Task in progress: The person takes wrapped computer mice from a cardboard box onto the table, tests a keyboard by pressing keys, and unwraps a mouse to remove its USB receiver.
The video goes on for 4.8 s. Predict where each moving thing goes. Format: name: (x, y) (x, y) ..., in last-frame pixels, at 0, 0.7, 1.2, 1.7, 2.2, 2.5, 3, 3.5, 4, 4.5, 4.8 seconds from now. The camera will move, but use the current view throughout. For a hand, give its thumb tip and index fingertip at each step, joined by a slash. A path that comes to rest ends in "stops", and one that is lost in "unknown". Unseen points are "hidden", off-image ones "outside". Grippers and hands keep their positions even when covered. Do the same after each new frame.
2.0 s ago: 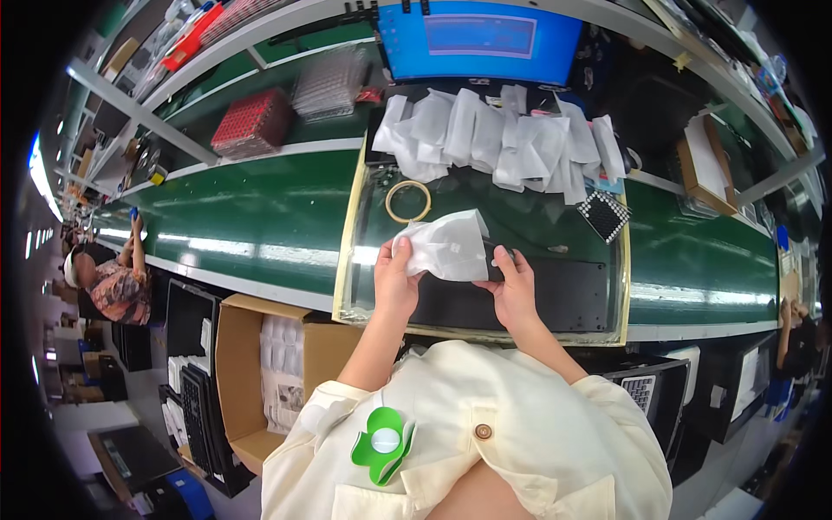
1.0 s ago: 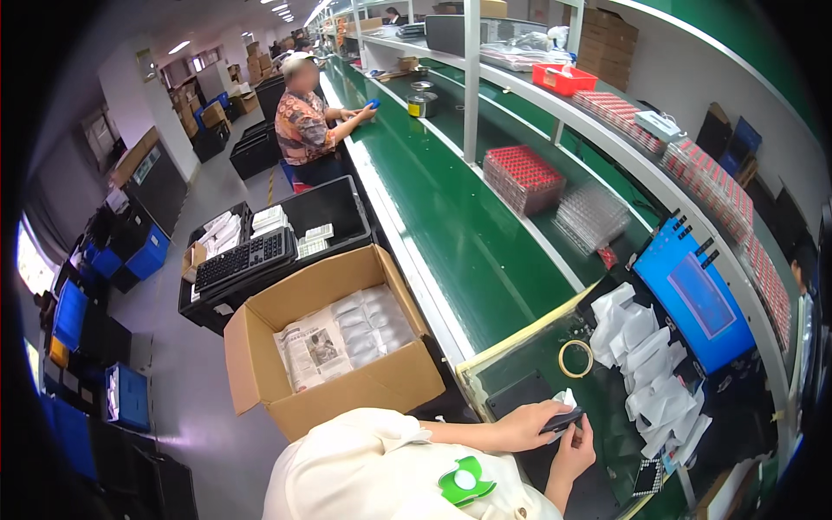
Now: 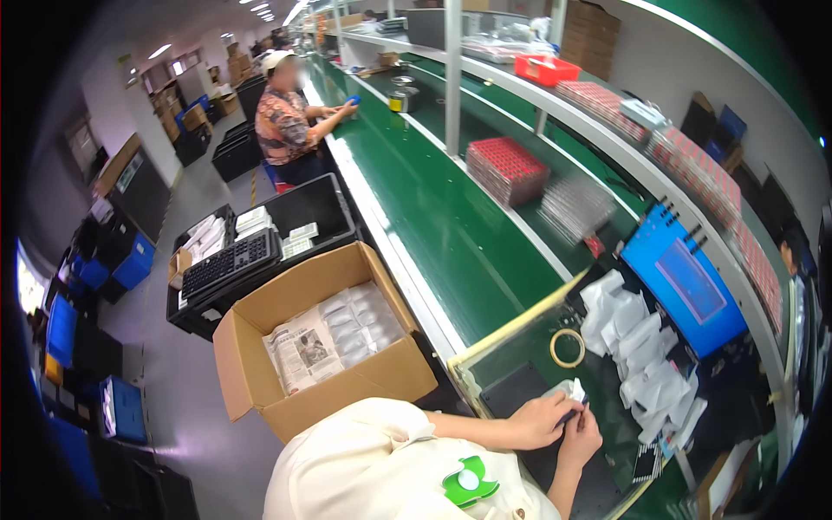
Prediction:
black wireless mouse: (571, 413) (578, 423) (581, 372) stops
white mouse sleeve: (571, 391) (582, 433) (593, 380) (588, 394) stops
left hand: (560, 426)/(577, 407) (572, 435)/(589, 414) (591, 409)/(610, 402) (600, 453)/(610, 447) (607, 451)/(615, 447) (605, 455)/(613, 452) (513, 363)/(519, 341) (507, 373)/(502, 362) (522, 378)/(515, 361) (509, 374)/(508, 358) (505, 433)/(526, 412)
right hand: (578, 412)/(585, 405) (591, 431)/(602, 426) (602, 519)/(599, 514) (607, 491)/(613, 488) (613, 465)/(622, 460) (613, 466)/(623, 461) (562, 519)/(597, 506) outside/(606, 506) (571, 509)/(602, 505) (595, 500)/(602, 495) (582, 510)/(593, 507)

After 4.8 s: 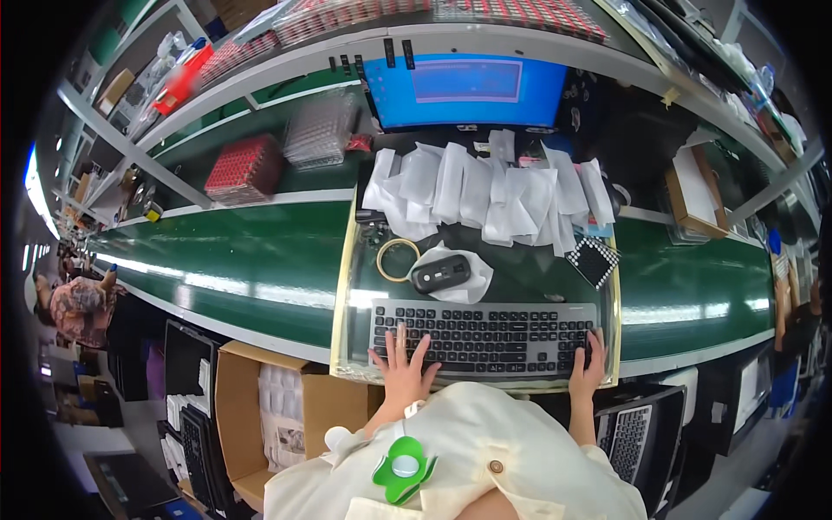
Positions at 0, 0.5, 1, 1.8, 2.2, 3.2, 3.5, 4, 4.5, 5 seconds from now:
black wireless mouse: (441, 273) (441, 273) (441, 273) (441, 273) (441, 273) (439, 265) (441, 260) (477, 294) (460, 295) (462, 309)
white mouse sleeve: (462, 278) (462, 278) (462, 278) (462, 278) (462, 278) (458, 274) (456, 269) (492, 322) (473, 332) (454, 313)
small USB receiver: (560, 298) (560, 298) (560, 298) (560, 298) (560, 298) (560, 298) (554, 292) (504, 289) (476, 302) hidden
left hand: (438, 366)/(430, 337) (441, 357)/(411, 315) (422, 350)/(380, 311) (381, 351)/(364, 334) (372, 311)/(358, 302) (435, 288)/(429, 234) (432, 287)/(423, 243) (464, 318)/(461, 274) (451, 326)/(447, 278) (443, 332)/(448, 287)
right hand: (580, 349)/(588, 334) (578, 344)/(583, 329) (578, 332)/(595, 312) (498, 344)/(508, 314) (570, 324)/(591, 310) (563, 351)/(560, 333) (557, 296)/(555, 288) (511, 294)/(510, 283) (487, 310)/(487, 302) (471, 321)/(471, 304)

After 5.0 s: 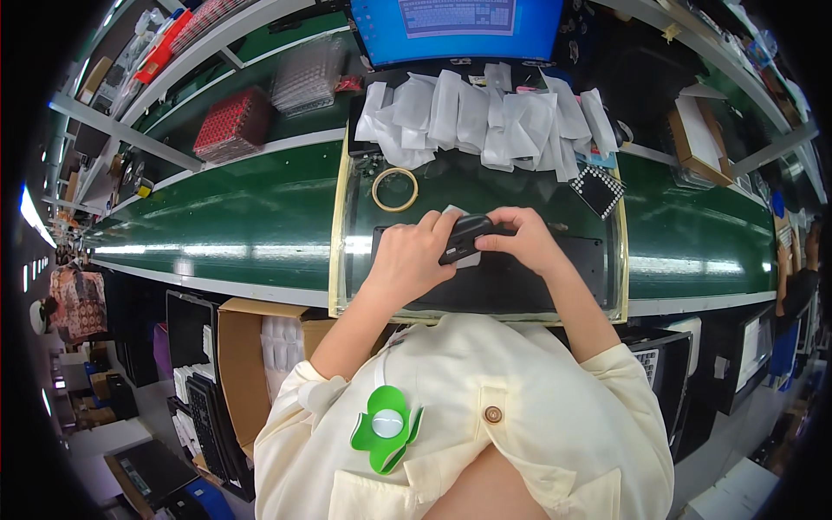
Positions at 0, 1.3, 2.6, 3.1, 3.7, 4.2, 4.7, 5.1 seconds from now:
black wireless mouse: (468, 237) (476, 219) hidden hidden hidden hidden hidden hidden
white mouse sleeve: (460, 242) (422, 236) (474, 260) (303, 237) (261, 203) stops
black and grey keyboard: (487, 276) (487, 276) (466, 267) (297, 245) (259, 219) stops
bunch of white-wrapped mice: hidden hidden (288, 357) (288, 357) (288, 357) (311, 352) (332, 361) (318, 368)
left hand: (449, 261)/(453, 213) (426, 270)/(419, 245) (346, 290)/(320, 287) (253, 252)/(251, 253) (272, 332)/(270, 335) (340, 356)/(373, 366) (349, 377)/(357, 366) (325, 391)/(347, 384)
right hand: (478, 250)/(477, 233) (475, 219)/(478, 196) (570, 282)/(576, 261) (456, 269)/(456, 243) (327, 249)/(316, 241) (282, 356)/(275, 353) (309, 365)/(312, 361) (294, 361)/(304, 358)

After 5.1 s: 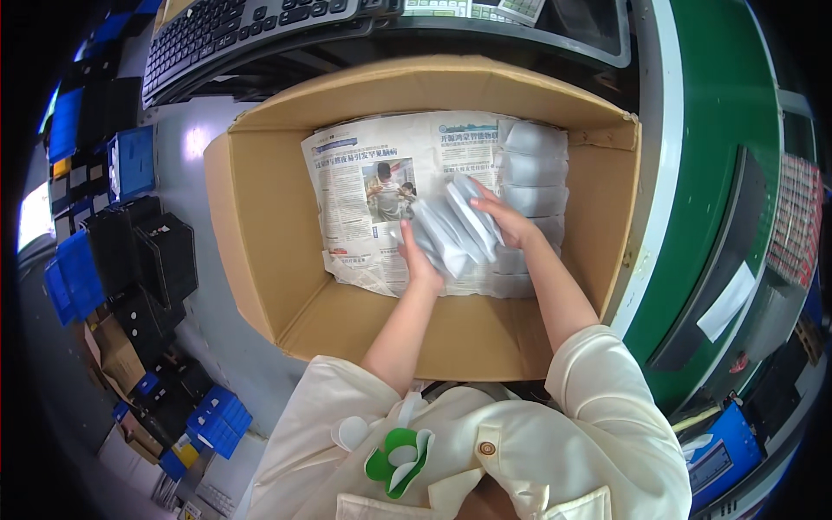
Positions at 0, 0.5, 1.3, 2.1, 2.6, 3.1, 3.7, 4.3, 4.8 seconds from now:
bunch of white-wrapped mice: (451, 227) (419, 189) (652, 485) (637, 478) (642, 475) stops
bunch of white-wrapped mice: (533, 195) (533, 195) (533, 195) (533, 195) (533, 195) (533, 195) (527, 217) (515, 257) (467, 251)
left hand: (406, 225)/(417, 233) (398, 206)/(388, 183) (661, 501)/(684, 464) (635, 496)/(659, 484) (642, 463)/(659, 459) (462, 269)/(456, 240) (517, 259)/(512, 261) (480, 242)/(499, 241) (460, 224)/(466, 223)
right hand: (468, 202)/(463, 185) (447, 204)/(468, 139) (639, 518)/(647, 507) (625, 496)/(634, 502) (628, 490)/(640, 497) (643, 476)/(660, 478) (508, 160)/(511, 130) (507, 213)/(515, 207) (486, 203)/(474, 204)

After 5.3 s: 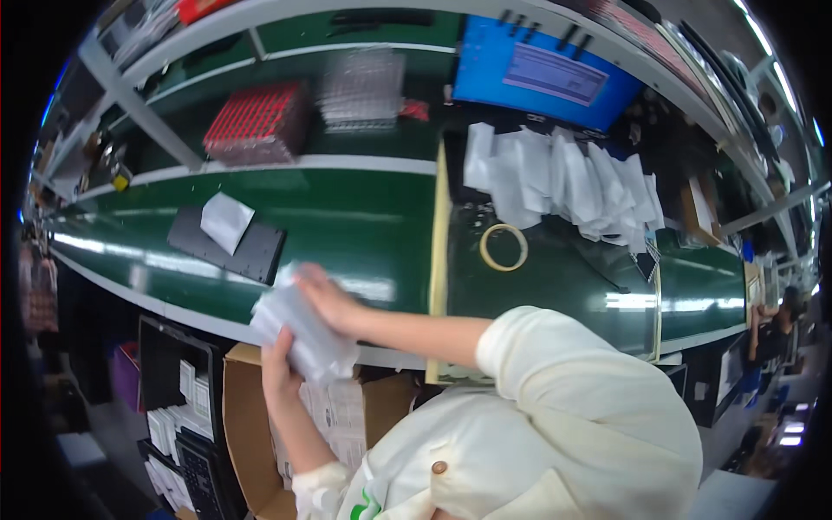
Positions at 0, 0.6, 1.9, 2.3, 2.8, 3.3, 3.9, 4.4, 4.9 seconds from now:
bunch of white-wrapped mice: (303, 331) (506, 154) (485, 166) (460, 191) (467, 201) (470, 196) (477, 200) (484, 206) (484, 206)
left hand: (284, 327)/(281, 309) (475, 131)/(475, 137) (452, 160)/(449, 160) (420, 197)/(414, 194) (430, 205)/(416, 199) (465, 215)/(424, 197) (484, 245)/(465, 204) (442, 369)/(431, 344) (437, 329)/(409, 313)
right hand: (297, 273)/(303, 264) (506, 130)/(523, 120) (465, 184)/(475, 135) (442, 230)/(441, 184) (476, 211)/(485, 176) (479, 193)/(486, 161) (488, 172)/(492, 146) (596, 371)/(600, 346) (637, 332)/(654, 312)

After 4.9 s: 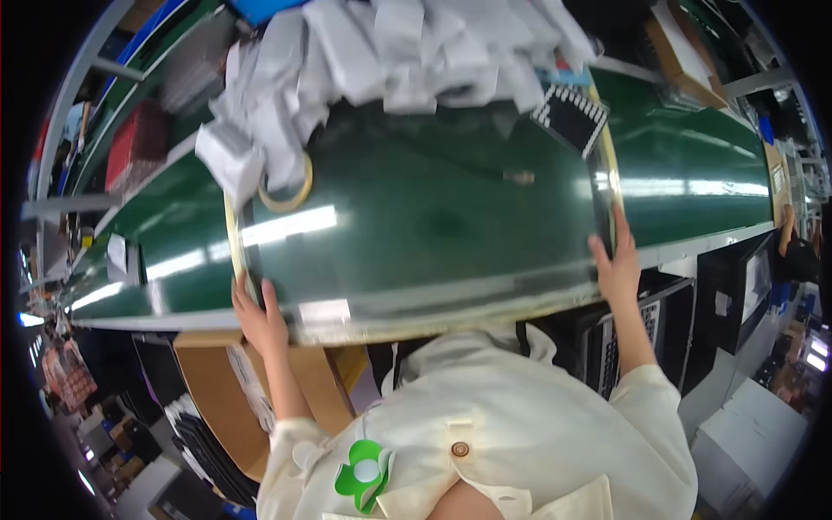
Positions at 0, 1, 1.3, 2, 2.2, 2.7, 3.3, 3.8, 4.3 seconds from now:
left hand: (265, 282)/(243, 272) (450, 337)/(446, 323) (450, 316)/(451, 310) (450, 299)/(450, 290) (450, 300)/(449, 290) (467, 331)/(464, 316) (448, 333)/(451, 316) (397, 312)/(401, 293) (410, 339)/(413, 311)
right hand: (592, 238)/(619, 203) (596, 197)/(616, 173) (592, 201)/(613, 176) (606, 270)/(625, 243) (597, 270)/(615, 241) (592, 222)/(610, 191) (614, 262)/(631, 236) (587, 248)/(608, 225) (647, 325)/(663, 325)

